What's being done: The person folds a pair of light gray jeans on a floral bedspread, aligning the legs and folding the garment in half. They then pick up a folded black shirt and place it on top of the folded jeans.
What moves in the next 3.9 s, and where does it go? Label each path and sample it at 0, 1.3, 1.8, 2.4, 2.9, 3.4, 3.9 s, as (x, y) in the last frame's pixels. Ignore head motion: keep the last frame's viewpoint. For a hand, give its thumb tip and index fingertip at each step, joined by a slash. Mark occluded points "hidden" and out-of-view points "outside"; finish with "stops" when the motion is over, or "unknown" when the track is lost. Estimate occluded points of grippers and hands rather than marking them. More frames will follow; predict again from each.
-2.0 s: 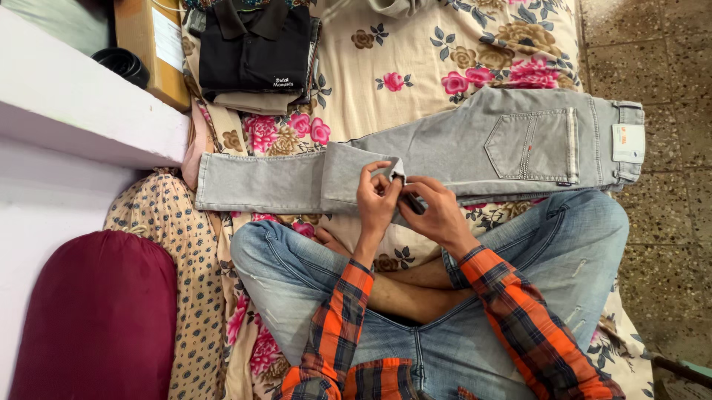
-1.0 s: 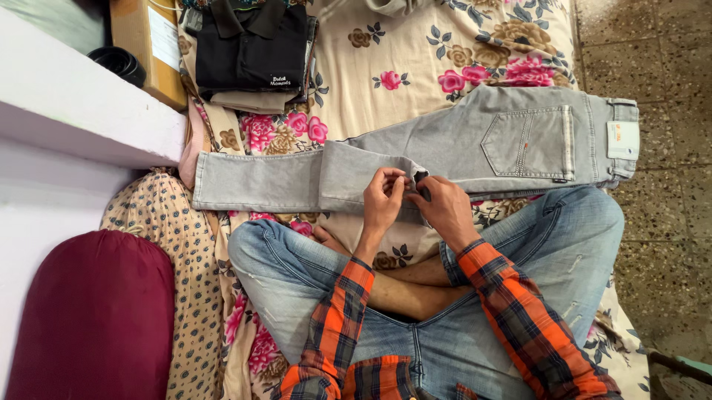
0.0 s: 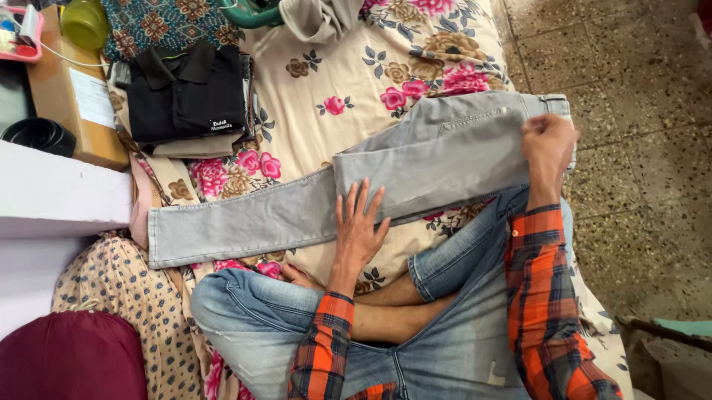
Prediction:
light gray jeans: (406, 172) (414, 164) (408, 155) (426, 163) (429, 165) (437, 167) (438, 164)
left hand: (388, 219)/(381, 186) (428, 191)/(429, 170) (485, 128)/(512, 109) (486, 135)/(535, 106) (483, 127)/(529, 108) (477, 131)/(497, 133) (481, 130)/(505, 127)
right hand: (533, 126)/(537, 122) (560, 122)/(568, 112) (501, 154)/(518, 140) (496, 152)/(515, 136) (493, 143)/(503, 133) (496, 143)/(506, 138) (496, 140)/(506, 140)

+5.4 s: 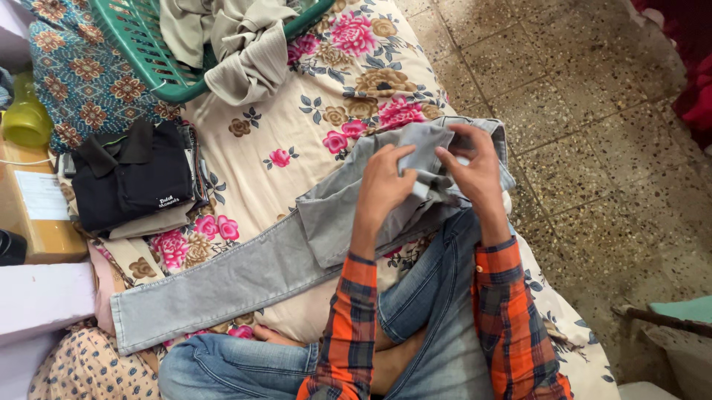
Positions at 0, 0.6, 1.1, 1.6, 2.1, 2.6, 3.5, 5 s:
light gray jeans: (350, 206) (349, 215) (355, 212) (327, 224) (336, 218) (368, 212) (364, 214) (355, 223)
left hand: (408, 170)/(412, 146) (439, 210)/(413, 155) (226, 246)/(236, 252) (150, 321)/(141, 317) (146, 325)/(153, 327) (321, 266)/(324, 250) (292, 267)/(275, 264) (277, 270)/(271, 257)
right hand: (437, 155)/(447, 128) (507, 130)/(467, 128) (460, 165)/(446, 147) (479, 134)/(486, 139) (358, 210)/(348, 183) (330, 220)/(324, 216) (308, 253)/(300, 241) (316, 285)/(299, 287)

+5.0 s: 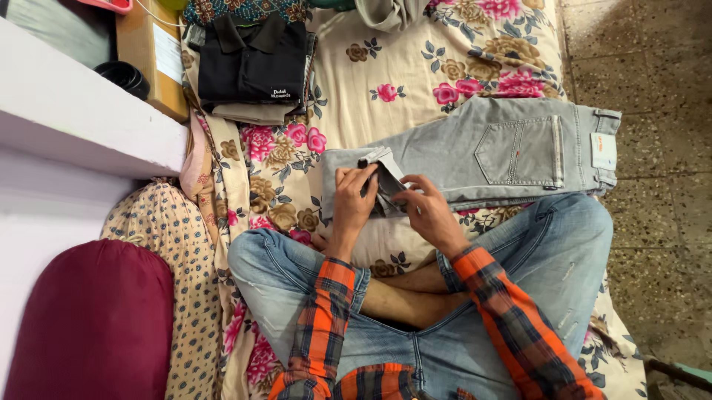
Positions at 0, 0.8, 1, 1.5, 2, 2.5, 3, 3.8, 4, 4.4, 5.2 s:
light gray jeans: (473, 156) (471, 155) (470, 154) (469, 155) (469, 153) (465, 154) (472, 154) (468, 154) (471, 155) (472, 155) (494, 150)
left hand: (376, 177)/(375, 163) (365, 171)/(362, 163) (359, 168)/(358, 159) (351, 167)/(347, 157) (358, 164)/(361, 156) (364, 163)/(363, 152) (354, 174)/(356, 176) (405, 186)/(400, 190) (403, 186)/(409, 186) (390, 170)/(398, 164) (434, 147)/(434, 141)
right hand: (408, 202)/(394, 198) (386, 222)/(386, 202) (397, 217)/(388, 205) (394, 223)/(374, 206) (391, 217)/(382, 205) (391, 202)/(383, 185) (405, 188)/(404, 176) (410, 181)/(418, 179) (415, 178)/(419, 168) (411, 187)/(411, 170) (444, 169)/(444, 153)

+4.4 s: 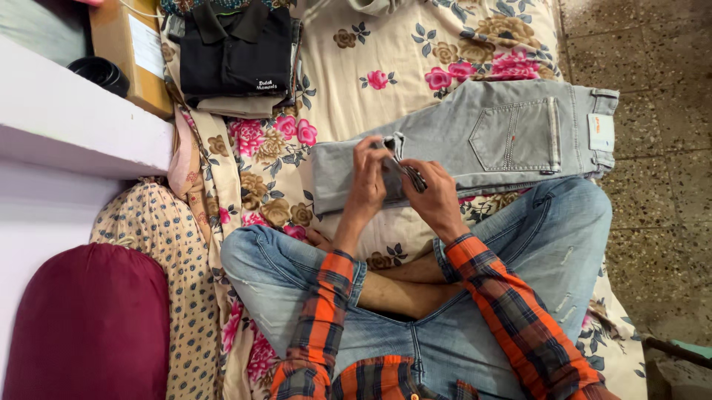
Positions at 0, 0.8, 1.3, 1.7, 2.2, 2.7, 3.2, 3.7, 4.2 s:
light gray jeans: (465, 142) (488, 137) (478, 136) (480, 134) (490, 138) (487, 136) (484, 137) (481, 145) (479, 147)
left hand: (382, 160)/(390, 154) (427, 134)/(427, 128) (451, 128)/(444, 125) (445, 135)/(442, 107) (439, 168)/(431, 133) (438, 170)/(433, 138) (392, 158)/(378, 141) (379, 166)/(365, 147) (416, 180)/(407, 153)
right hand: (403, 177)/(403, 159) (437, 157)/(437, 141) (438, 147)/(440, 147) (473, 134)/(473, 120) (548, 100)/(546, 105) (519, 116)/(538, 103) (445, 145)/(457, 114) (445, 150)/(455, 122) (417, 176)/(414, 150)

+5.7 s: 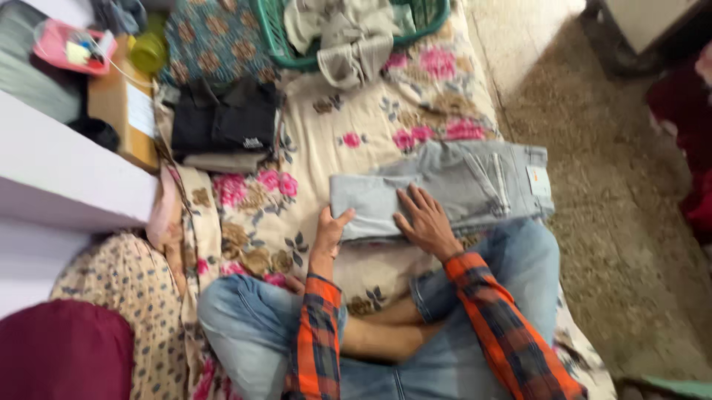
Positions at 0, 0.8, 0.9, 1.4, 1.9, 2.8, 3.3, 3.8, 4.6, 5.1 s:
light gray jeans: (445, 191) (374, 215) (375, 217) (384, 212) stops
folded black polo shirt: (224, 118) (224, 118) (224, 118) (224, 118) (224, 118) (224, 118) (224, 118) (220, 130) (224, 131) (233, 143)
left hand: (354, 208)/(351, 200) (295, 228)/(268, 210) (315, 225)/(306, 205) (349, 242)/(338, 219) (348, 243)/(338, 220) (347, 241)/(336, 219) (301, 197)/(298, 187) (211, 147)/(223, 162) (216, 155)/(218, 156) (217, 160)/(213, 150)
right hand: (399, 217)/(402, 190) (340, 256)/(336, 232) (344, 251)/(339, 233) (353, 240)/(346, 221) (352, 241)/(341, 223) (350, 240)/(340, 223) (304, 199)/(299, 190) (260, 147)/(265, 154) (250, 140)/(250, 145) (253, 150)/(262, 133)

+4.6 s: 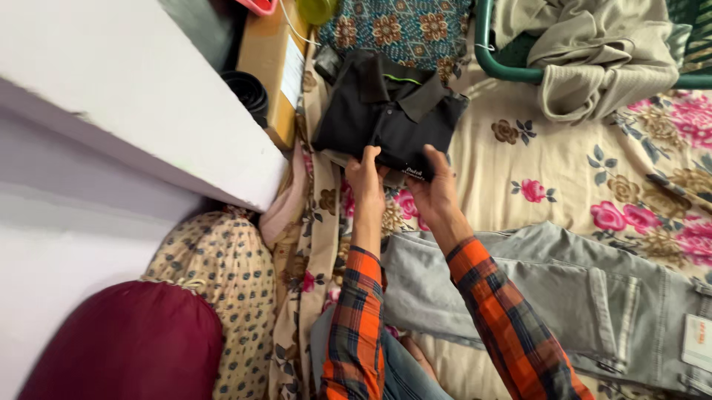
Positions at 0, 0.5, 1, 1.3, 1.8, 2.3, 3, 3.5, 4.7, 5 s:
light gray jeans: (551, 300) (551, 300) (551, 300) (551, 300) (551, 300) (543, 299) (556, 313) (443, 247) (429, 264) (439, 267)
folded black polo shirt: (389, 116) (405, 143) (433, 279) (436, 279) (448, 287) (460, 299) (460, 299) (460, 299) (424, 341) (379, 331)
left hand: (374, 146)/(371, 144) (382, 161)/(377, 142) (423, 302)/(397, 279) (422, 302)/(392, 278) (443, 346)/(413, 334) outside/(650, 379) (612, 394)/(634, 366) (449, 314)/(438, 293) (408, 311)/(379, 319) (396, 313)/(398, 293)
right hand: (428, 148)/(421, 151) (442, 175)/(458, 153) (477, 313)/(478, 297) (481, 330)/(493, 295) (509, 323)/(522, 303) (623, 373)/(607, 369) (638, 367)/(640, 357) (435, 338)/(459, 289) (495, 322)/(492, 295) (508, 339)/(517, 291)

